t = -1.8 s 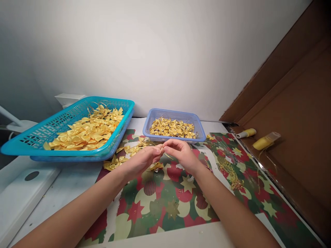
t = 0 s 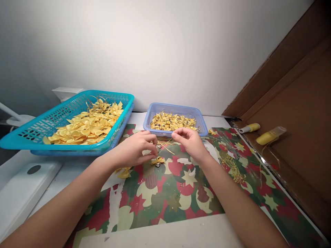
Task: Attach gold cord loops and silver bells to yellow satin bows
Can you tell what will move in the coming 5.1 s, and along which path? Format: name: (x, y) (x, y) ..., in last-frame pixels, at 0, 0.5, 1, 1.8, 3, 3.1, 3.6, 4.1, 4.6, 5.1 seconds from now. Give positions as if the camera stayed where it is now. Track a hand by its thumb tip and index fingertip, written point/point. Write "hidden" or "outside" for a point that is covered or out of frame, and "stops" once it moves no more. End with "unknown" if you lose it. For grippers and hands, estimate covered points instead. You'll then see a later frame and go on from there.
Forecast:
thin gold thread: (167, 141) (171, 139) (178, 141) (178, 139) (187, 135) (187, 135) (188, 145) (181, 144) (163, 151) hidden
left hand: (156, 154)/(156, 158) (156, 148)/(155, 162) (162, 159)/(156, 164) (157, 154)/(152, 159) (155, 161)/(155, 164) (155, 162)/(155, 164) (155, 161)/(157, 163) (154, 157)/(156, 156) (161, 157)/(160, 158) (159, 160)/(157, 157)
right hand: (170, 134)/(173, 137) (182, 127)/(184, 130) (191, 125)/(193, 129) (191, 125)/(192, 127) (206, 118)/(206, 119) (207, 117)/(207, 118) (206, 140)/(211, 144) (201, 146)/(209, 151) (164, 159)/(164, 160) (166, 157)/(165, 161)

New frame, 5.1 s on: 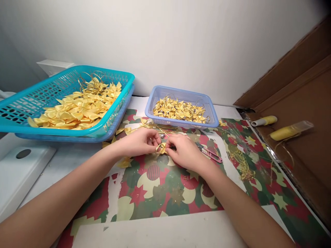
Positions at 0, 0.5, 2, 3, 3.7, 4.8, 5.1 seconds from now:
yellow satin bow with bell and gold loop: (162, 148) (163, 149) (165, 154) (165, 154) (165, 158) (171, 166) (171, 167)
pink thread snips: (211, 155) (211, 155) (211, 155) (211, 155) hidden (217, 152) (196, 171)
thin gold thread: hidden hidden (168, 144) hidden (176, 149) (178, 150) (178, 153)
left hand: (161, 151)/(160, 148) (163, 149)/(159, 149) (163, 154)/(162, 158) (162, 153)/(152, 162) (161, 159)/(161, 165) (171, 163)/(169, 170) (173, 164)/(172, 170)
right hand: (169, 148)/(169, 152) (169, 147)/(170, 150) (171, 152)/(172, 156) (171, 149)/(173, 154) (185, 142)/(186, 148) (223, 153)/(224, 159) (205, 171)/(199, 181)

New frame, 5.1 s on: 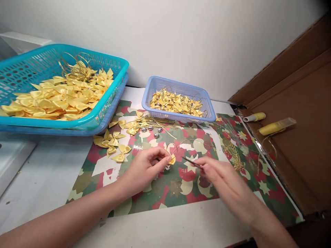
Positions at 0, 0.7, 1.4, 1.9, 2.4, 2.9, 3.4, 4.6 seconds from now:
yellow satin bow with bell and gold loop: (170, 161) (170, 162) (171, 162) (167, 170) (175, 165) (173, 164) (171, 160) (171, 159)
pink thread snips: (195, 164) (186, 164) (185, 160) (190, 145) (196, 148) stops
left hand: (172, 158)/(171, 164) (174, 163)/(175, 158) (174, 165)/(176, 157) (166, 170)/(174, 155) (169, 166)/(177, 167) (167, 166)/(170, 173) (168, 166)/(162, 169) (168, 163)/(160, 169)
right hand: (205, 163)/(198, 174) (190, 160)/(201, 176) (190, 157)/(193, 174) (191, 147)/(189, 145) (180, 170)/(183, 175) (177, 170)/(175, 173) (177, 170)/(179, 178) (175, 167)/(175, 173)

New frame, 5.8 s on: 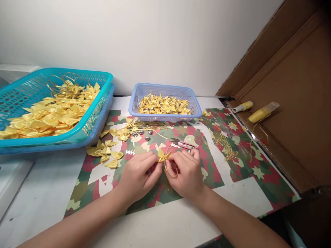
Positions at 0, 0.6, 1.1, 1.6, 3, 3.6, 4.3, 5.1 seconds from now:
yellow satin bow with bell and gold loop: (163, 157) (163, 159) (163, 162) (163, 161) (163, 166) (163, 161) (163, 160) (165, 163)
left hand: (158, 162)/(152, 174) (162, 164)/(155, 167) (159, 161)/(153, 172) (158, 161)/(151, 174) (160, 168)/(156, 173) (157, 160)/(156, 171) (158, 162)/(151, 175) (159, 167)/(158, 171)
right hand: (169, 159)/(171, 167) (169, 165)/(174, 174) (169, 165)/(176, 174) (166, 166)/(171, 171) (168, 167)/(173, 174) (170, 166)/(172, 161) (174, 159)/(173, 168) (171, 164)/(179, 174)

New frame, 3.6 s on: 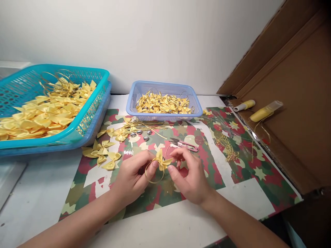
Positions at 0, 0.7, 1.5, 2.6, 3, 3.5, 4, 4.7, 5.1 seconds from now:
yellow satin bow with bell and gold loop: (162, 163) (162, 162) (164, 165) (161, 162) (160, 163) (159, 161) (157, 158) stops
pink thread snips: (185, 145) (185, 145) (185, 145) (185, 145) (183, 147) (171, 165) (171, 165) (171, 164) (176, 159)
left hand: (156, 161)/(154, 173) (156, 164)/(149, 178) (157, 169)/(157, 173) (160, 165)/(160, 165) (157, 167)/(158, 168) (151, 166)/(152, 174) (150, 163)/(148, 174) (152, 163)/(148, 173) (153, 163)/(151, 164)
right hand: (169, 168)/(171, 163) (173, 161)/(172, 170) (170, 166)/(179, 176) (189, 142)/(186, 141) (182, 148)/(183, 146) (172, 172)/(169, 168) (175, 168)/(172, 166) (176, 167)/(172, 166) (176, 165)/(176, 158)

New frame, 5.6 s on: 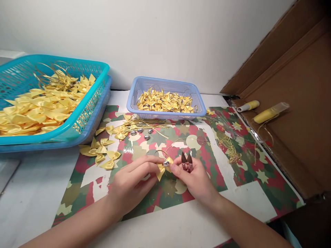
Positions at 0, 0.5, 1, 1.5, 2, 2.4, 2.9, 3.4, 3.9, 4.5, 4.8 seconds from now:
pink thread snips: (187, 164) (187, 164) (185, 165) (180, 178) (183, 197) (188, 150) (191, 157) stops
left hand: (154, 170)/(158, 178) (164, 171)/(163, 169) (166, 172)/(162, 172) (158, 170)/(157, 156) (159, 165)/(147, 180) (155, 160)/(152, 175) (155, 162)/(153, 174) (158, 167)/(155, 177) (159, 168)/(151, 185) (159, 169)/(155, 180) (159, 167)/(155, 178)
right hand: (168, 164)/(173, 170) (169, 166)/(168, 169) (171, 164)/(173, 173) (172, 173)/(169, 173) (182, 177)/(169, 177) (183, 154)/(184, 148) (174, 167)/(178, 160) (171, 168)/(170, 177) (170, 170)/(170, 180) (169, 168)/(172, 178) (166, 170)/(170, 183)

